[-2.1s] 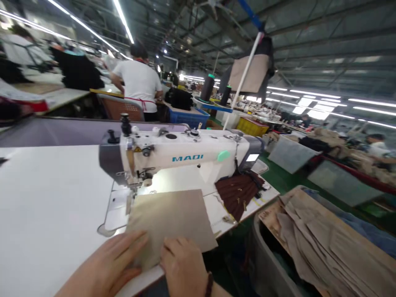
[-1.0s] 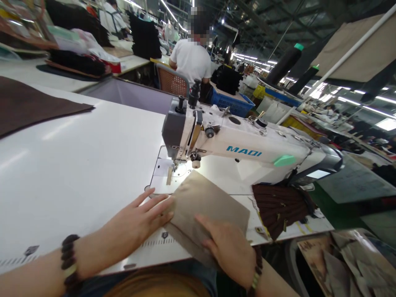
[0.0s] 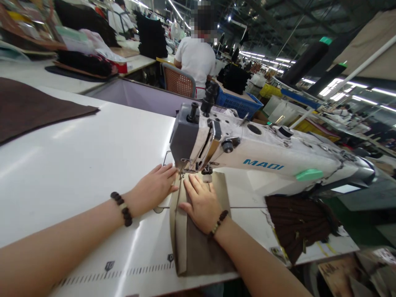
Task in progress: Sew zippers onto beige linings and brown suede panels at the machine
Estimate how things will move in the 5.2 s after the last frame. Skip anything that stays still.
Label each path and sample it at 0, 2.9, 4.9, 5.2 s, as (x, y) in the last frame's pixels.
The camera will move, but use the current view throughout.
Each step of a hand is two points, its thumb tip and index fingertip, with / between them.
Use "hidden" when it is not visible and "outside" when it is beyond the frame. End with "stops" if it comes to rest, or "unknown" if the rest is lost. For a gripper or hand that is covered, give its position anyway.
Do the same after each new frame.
right hand: (178, 204)/(183, 180) (325, 251)/(312, 240) (303, 219)/(296, 217) (308, 216)/(307, 219)

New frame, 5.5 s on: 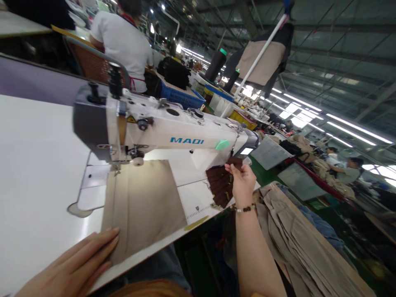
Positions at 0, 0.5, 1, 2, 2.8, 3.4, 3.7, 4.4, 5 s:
beige lining piece: hidden (148, 202) (145, 214) (146, 226) (154, 219) (153, 214) (153, 216) (150, 220) (154, 214)
brown zipper with brass pull: (235, 167) (114, 215) (117, 217) (111, 248) (124, 233) (123, 225) (123, 226) (121, 224) (124, 227)
right hand: (231, 164)/(230, 167) (118, 234)/(109, 243) (115, 208)/(119, 208) (113, 228)/(105, 212) unknown

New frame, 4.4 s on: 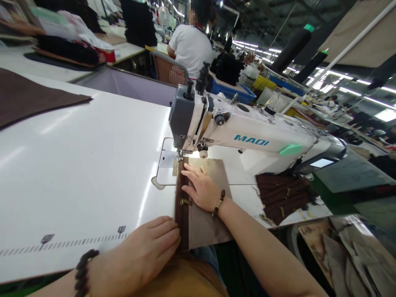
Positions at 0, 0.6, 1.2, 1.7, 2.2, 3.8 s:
beige lining piece: (204, 208) (206, 203) (207, 179) (207, 179) (206, 194) (211, 181)
brown zipper with brass pull: (183, 202) (182, 205) (183, 195) (183, 194) (182, 202) (180, 223)
brown suede panel with slot: (24, 96) (24, 96) outside outside (88, 184) (129, 187)
left hand: (174, 248)/(187, 248) (159, 234)/(158, 239) outside outside (118, 245)/(144, 201) (164, 212)/(177, 186)

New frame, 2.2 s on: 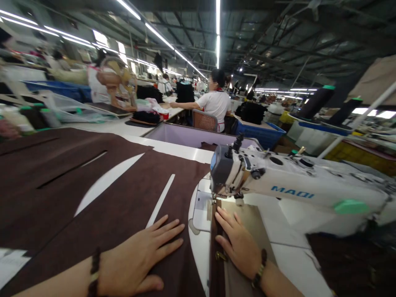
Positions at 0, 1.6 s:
beige lining piece: (245, 249) (249, 233)
brown zipper with brass pull: (218, 254) (216, 286)
brown suede panel with slot: (148, 219) (180, 227)
left hand: (163, 294)/(186, 245) (208, 263)/(217, 234)

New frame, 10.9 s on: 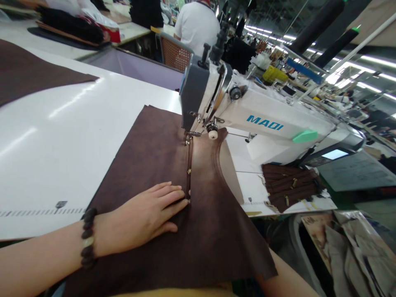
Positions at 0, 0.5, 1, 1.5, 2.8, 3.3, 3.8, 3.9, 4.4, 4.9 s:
beige lining piece: (230, 169) (228, 167) (227, 165) (226, 159) (223, 150) (226, 160) (225, 153) (225, 151) (224, 146) (223, 148)
brown zipper with brass pull: (189, 172) (188, 170) (189, 172) (189, 173) (190, 157) (190, 157) (189, 147) stops
brown suede panel with slot: (179, 198) (179, 193) (178, 192) (175, 191) (178, 174) (177, 172) (172, 164) (172, 161) (171, 154) (169, 153)
left hand: (180, 223)/(189, 203) (184, 224)/(190, 204) (185, 226)/(190, 206) (183, 228)/(189, 208) (186, 200)/(190, 187) (184, 198)/(190, 185) (185, 180)/(191, 171) (185, 175)/(190, 167) (182, 166)/(187, 167) (186, 177)/(189, 166)

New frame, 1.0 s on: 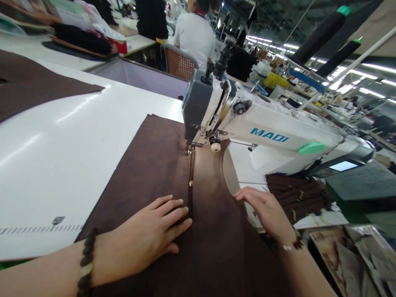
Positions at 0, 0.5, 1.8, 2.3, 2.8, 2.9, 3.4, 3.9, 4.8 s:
beige lining piece: (230, 177) (229, 171) (226, 161) (229, 171) (228, 164) (228, 162) (227, 157) (226, 158) (226, 151)
brown zipper with brass pull: (191, 184) (191, 184) (192, 168) (192, 167) (191, 157) (191, 154) (190, 153) (189, 155) hidden
brown suede panel with slot: (179, 206) (177, 204) (180, 186) (178, 184) (174, 174) (174, 172) (173, 164) (171, 163) (171, 150)
left hand: (186, 245)/(192, 222) (184, 247)/(190, 223) (187, 215)/(192, 199) (185, 212)/(192, 197) (187, 192)/(193, 182) (187, 187)/(192, 178) (184, 179)/(189, 178) (188, 189)/(191, 177) (188, 171)/(191, 164)

